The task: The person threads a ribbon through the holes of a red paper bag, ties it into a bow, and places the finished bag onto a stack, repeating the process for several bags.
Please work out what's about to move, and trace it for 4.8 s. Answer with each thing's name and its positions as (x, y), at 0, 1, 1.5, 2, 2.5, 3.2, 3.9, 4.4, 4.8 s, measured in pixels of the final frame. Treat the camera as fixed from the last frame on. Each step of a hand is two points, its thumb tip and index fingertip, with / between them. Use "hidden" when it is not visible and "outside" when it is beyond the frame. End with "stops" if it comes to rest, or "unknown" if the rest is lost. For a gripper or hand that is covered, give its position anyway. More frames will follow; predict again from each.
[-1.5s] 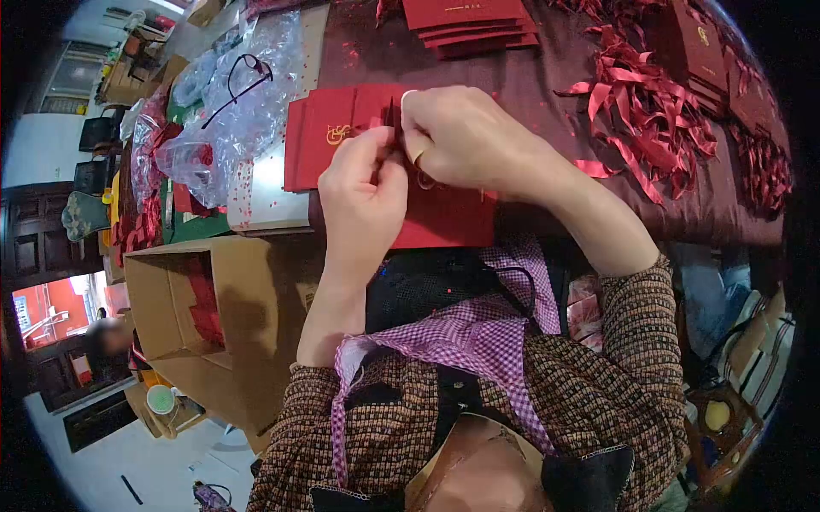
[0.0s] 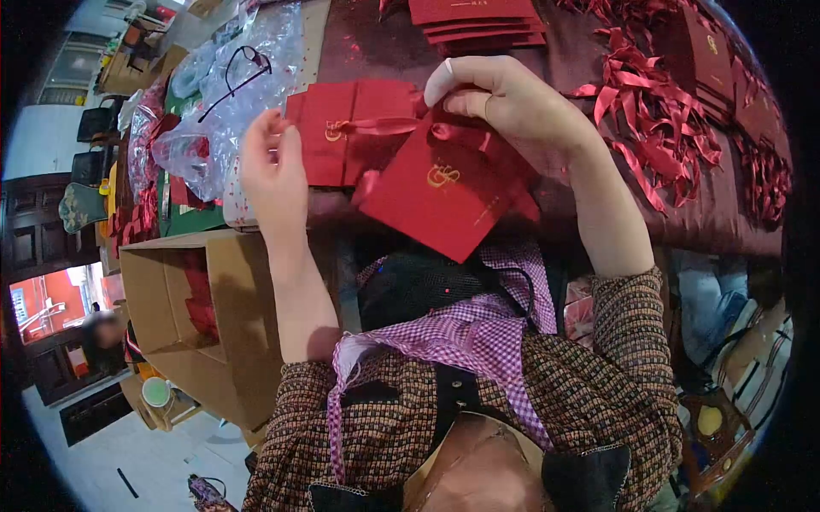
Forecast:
red paper bag with gold logo: (445, 186) (426, 145) (426, 138) (427, 124) (434, 126) (428, 142) (440, 131) (449, 124) (459, 135)
red satin ribbon: (416, 128) (445, 134) (441, 148) (433, 114) (437, 99) (428, 92) (434, 90) (454, 124) (470, 153)
left hand: (294, 128)/(292, 117) (364, 140)/(363, 139) (366, 134)/(360, 136) (371, 141)/(371, 128) (388, 161)/(392, 131) (394, 162)/(393, 142) (401, 157)/(402, 140) (411, 146)/(410, 128) (422, 149)/(432, 129)
right hand: (447, 109)/(435, 109) (534, 206)/(517, 198) (545, 293)/(529, 268) (494, 186)/(480, 170) (445, 165)/(440, 151) (429, 156)/(437, 150) (426, 158)/(431, 150) (443, 143)/(452, 128) (458, 151)/(467, 147)

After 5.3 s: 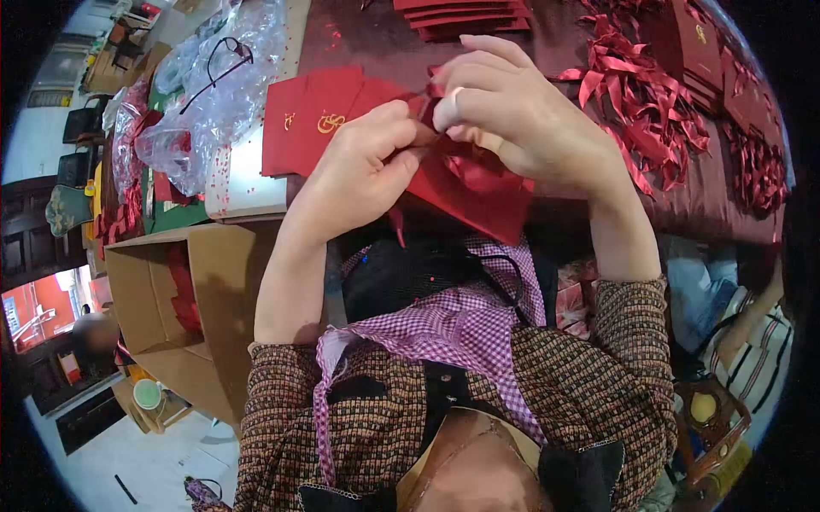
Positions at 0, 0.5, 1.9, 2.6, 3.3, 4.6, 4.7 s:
red paper bag with gold logo: (468, 182) (500, 213) (376, 55) hidden outside stops
red paper bag with gold logo: (343, 105) (343, 105) (343, 105) (343, 105) (343, 105) (343, 105) (327, 123)
red satin ribbon: (471, 170) (407, 123) hidden hidden outside outside outside
left hand: (411, 154)/(426, 144) (318, 95)/(323, 78) (267, 100)/(302, 83) (264, 188)/(267, 171) outside (269, 69)/(268, 73) (295, 100)/(287, 104)
right hand: (463, 130)/(453, 123) (496, 144)/(496, 136) (528, 64)/(486, 28) unknown

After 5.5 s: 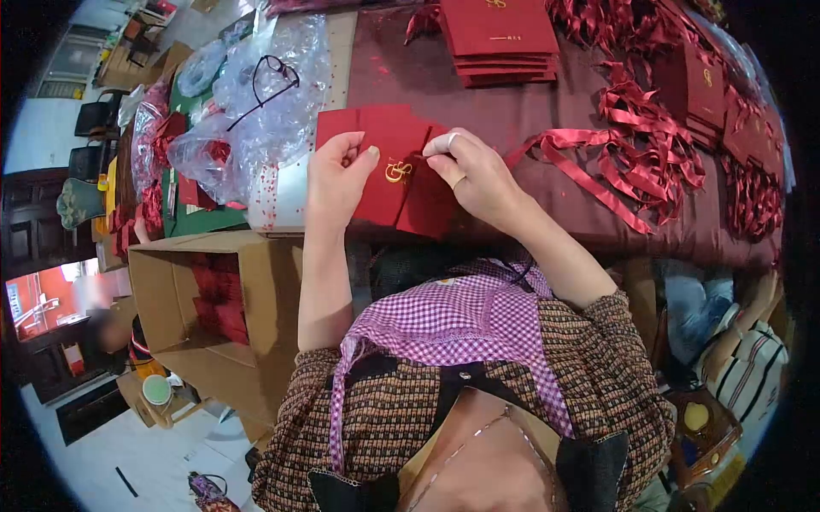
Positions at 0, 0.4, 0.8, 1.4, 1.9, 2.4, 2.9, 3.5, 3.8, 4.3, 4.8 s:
red paper bag with gold logo: (407, 177) (414, 185) (416, 193) (423, 193) (426, 192) (443, 195) (437, 205) (433, 180) (424, 173) (425, 156) (427, 154)
red satin ribbon: (538, 141) (531, 140) (525, 147) (521, 158) (523, 152) (429, 158) (412, 161) (464, 156) (452, 147) (449, 142) (441, 150)
left hand: (376, 150)/(368, 137) (388, 160)/(380, 146) (388, 164)/(381, 150) (388, 172)/(384, 153) (384, 163)/(387, 145) (391, 161)/(393, 158) (315, 142)/(326, 135) (383, 185)/(376, 181) (370, 172)/(365, 172) (370, 164)/(364, 167) (372, 154)/(365, 155)
right hand: (434, 161)/(433, 151) (419, 152)/(427, 145) (416, 150)/(425, 144) (407, 153)/(416, 149) (417, 155)/(425, 148) (425, 140)/(393, 132) (457, 146)/(444, 148) (439, 118)/(421, 104) (497, 165)/(500, 148) (526, 177)/(498, 162) (481, 195)/(474, 183)

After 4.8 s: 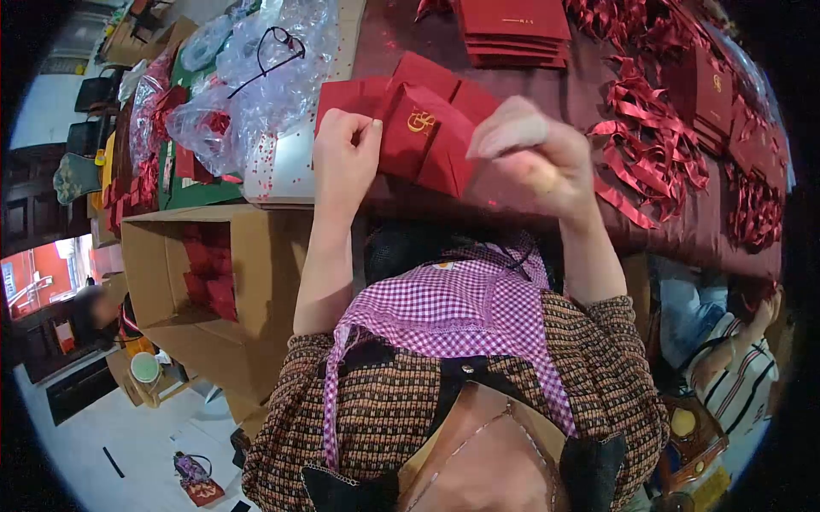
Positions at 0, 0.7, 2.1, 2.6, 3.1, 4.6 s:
red paper bag with gold logo: (432, 128) (433, 112) (421, 104) (434, 102) (453, 190) (455, 134)
red satin ribbon: (448, 115) (418, 94) (409, 93) (427, 89) (453, 174) (384, 95)
left hand: (376, 124)/(368, 125) (381, 136)/(383, 118) (391, 142)/(390, 126) (393, 146)/(399, 131) (404, 166)/(407, 161) (406, 140)/(393, 137)
right hand: (489, 163)/(482, 150) (420, 150)/(426, 145) (416, 144)/(432, 147) (425, 150)/(442, 152) (438, 145)/(433, 135) (547, 109)/(556, 106)

